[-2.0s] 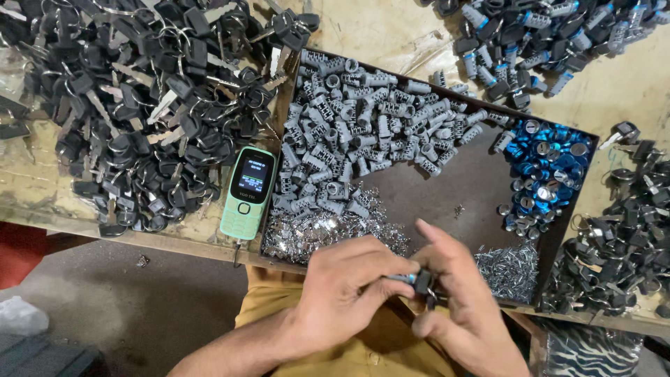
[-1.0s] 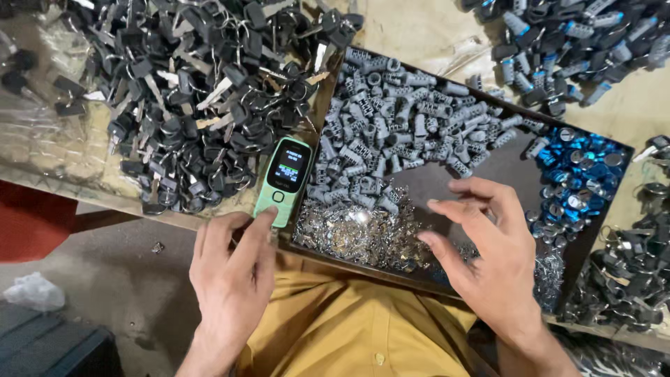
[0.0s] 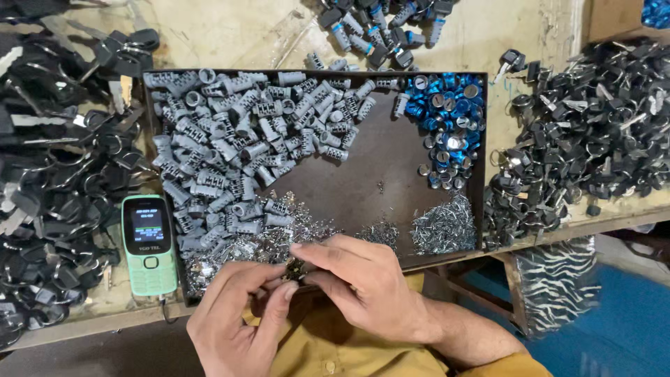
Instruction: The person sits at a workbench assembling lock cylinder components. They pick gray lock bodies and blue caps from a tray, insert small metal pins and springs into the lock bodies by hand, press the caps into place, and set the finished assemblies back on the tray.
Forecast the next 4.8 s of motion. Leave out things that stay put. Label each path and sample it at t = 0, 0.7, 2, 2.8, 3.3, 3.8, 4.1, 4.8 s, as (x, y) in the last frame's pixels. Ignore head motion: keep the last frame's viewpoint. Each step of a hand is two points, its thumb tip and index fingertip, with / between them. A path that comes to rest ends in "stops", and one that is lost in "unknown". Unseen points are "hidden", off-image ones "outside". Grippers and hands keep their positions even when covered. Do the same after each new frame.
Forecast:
left hand: (288, 284)/(275, 268) (308, 298)/(302, 288) (324, 273)/(318, 276) (338, 241)/(335, 244) (360, 250)/(357, 253) (360, 256)/(357, 258) (355, 258)/(356, 260) (351, 257)/(347, 263)
right hand: (316, 275)/(301, 248) (323, 283)/(327, 261) (413, 201)/(412, 190) (387, 219)/(393, 216) (373, 258)/(380, 249) (369, 259)/(376, 250) (368, 252)/(378, 248) (395, 237)/(397, 220)

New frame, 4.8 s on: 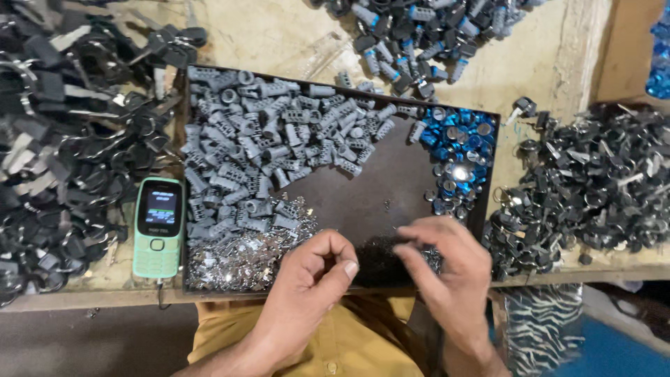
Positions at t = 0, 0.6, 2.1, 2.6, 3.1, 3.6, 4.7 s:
gray lock body: hidden hidden hidden (325, 166) (350, 269) (343, 282) hidden
left hand: (355, 267)/(351, 272) (330, 282)/(328, 284) (324, 246)/(321, 253) (316, 249)/(310, 255) (331, 271)/(325, 277) (338, 276)/(322, 276) (323, 288)/(321, 277)
right hand: (399, 254)/(403, 237) (462, 263)/(467, 257) (361, 206)/(374, 175) (341, 172)/(338, 156) (357, 269)/(344, 250) (357, 278)/(344, 258) (421, 164)/(424, 151)

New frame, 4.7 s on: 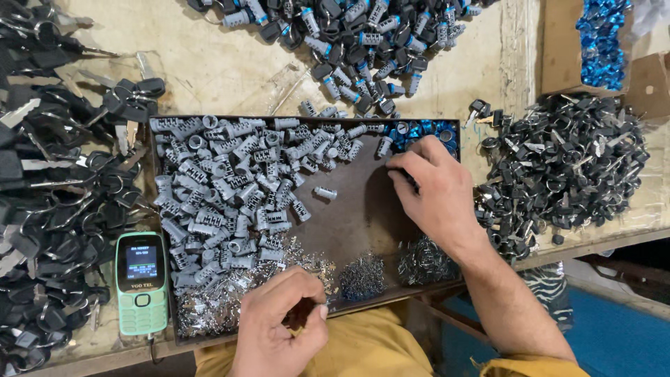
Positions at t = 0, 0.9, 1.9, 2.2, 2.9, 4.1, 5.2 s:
blue cap: hidden hidden (354, 294) (346, 294) (331, 293) (329, 294) (336, 312)
black-headed key: hidden hidden hidden hidden (559, 201) (349, 287) (359, 288)
left hand: (316, 312)/(313, 302) (322, 310)/(322, 300) (346, 308)/(340, 303) (336, 319)/(323, 272) (328, 298)/(334, 284) (324, 300)/(328, 277) (326, 308)/(335, 308)
right hand: (393, 175)/(394, 163) (408, 159)/(401, 151) (362, 303)/(354, 284) (340, 331)/(346, 295) (550, 199)/(553, 195) (351, 297)/(343, 250) (320, 339)/(338, 298)

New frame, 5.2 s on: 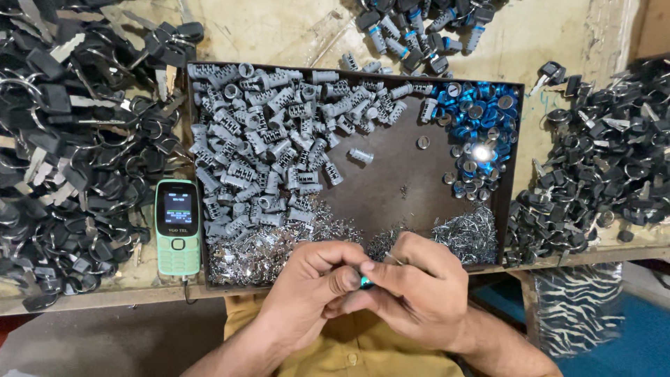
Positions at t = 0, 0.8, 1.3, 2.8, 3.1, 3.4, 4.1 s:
blue cap: (364, 281) (371, 248) hidden hidden hidden hidden hidden
black-headed key: (392, 259) (383, 246) hidden hidden hidden hidden hidden
left hand: (355, 275)/(364, 277) (353, 280)/(350, 242) (312, 269)/(307, 260) (343, 289)/(336, 291) (344, 286)/(338, 288) (348, 289)/(341, 289) (372, 279)/(369, 282)
right hand: (346, 304)/(369, 266) (374, 268)/(360, 224) (342, 253)/(337, 226) (412, 221)/(420, 206) (411, 213)/(412, 201) (415, 201)/(421, 200) (393, 279)/(389, 273)

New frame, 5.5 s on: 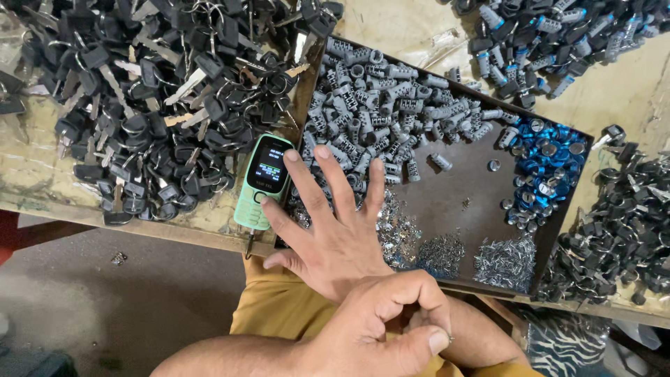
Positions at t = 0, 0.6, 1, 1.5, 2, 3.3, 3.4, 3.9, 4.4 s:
gray lock body: (440, 161) (440, 161) (440, 161) (440, 161) (440, 161) (440, 161) (437, 161) (437, 263) (436, 271)
left hand: (438, 338)/(430, 331) (396, 276)/(395, 274) (388, 267)/(387, 265) (408, 276)/(405, 277) (424, 263)/(422, 269) (403, 251)/(399, 255) (403, 251)/(399, 257) (425, 259)/(415, 265) (423, 272)/(409, 269)
right hand: (266, 265)/(269, 208) (520, 256)/(539, 236) (506, 281)/(510, 273) (527, 271)/(526, 273) (436, 273)/(450, 267) (447, 183)/(467, 164) (437, 177)/(440, 158) (439, 268)/(441, 250) (436, 271)/(443, 258)

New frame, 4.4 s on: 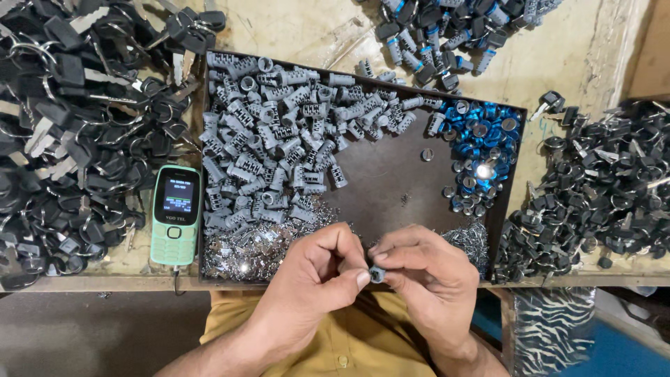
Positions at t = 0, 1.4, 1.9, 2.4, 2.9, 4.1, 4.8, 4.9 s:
gray lock body: (377, 274) (366, 265) hidden hidden hidden (361, 254) (356, 261) (353, 263)
blue cap: hidden (377, 266) (355, 276) (327, 265) (348, 264) (377, 256) (370, 260) (367, 262)
black-headed key: hidden hidden hidden hidden (568, 270) (392, 259) stops
left hand: (366, 277)/(351, 277) (363, 276)/(358, 268) (356, 279)/(344, 234) (324, 270)/(333, 255) (341, 271)/(351, 258) (316, 274)/(298, 242) (181, 269)/(182, 231) (182, 270)/(184, 231)
right hand: (383, 273)/(384, 259) (382, 277)/(376, 253) (361, 324)/(360, 270) (526, 233)/(536, 209) (578, 268)/(566, 260) (399, 255)/(390, 220) (385, 254)/(377, 230) (382, 257)/(374, 233)

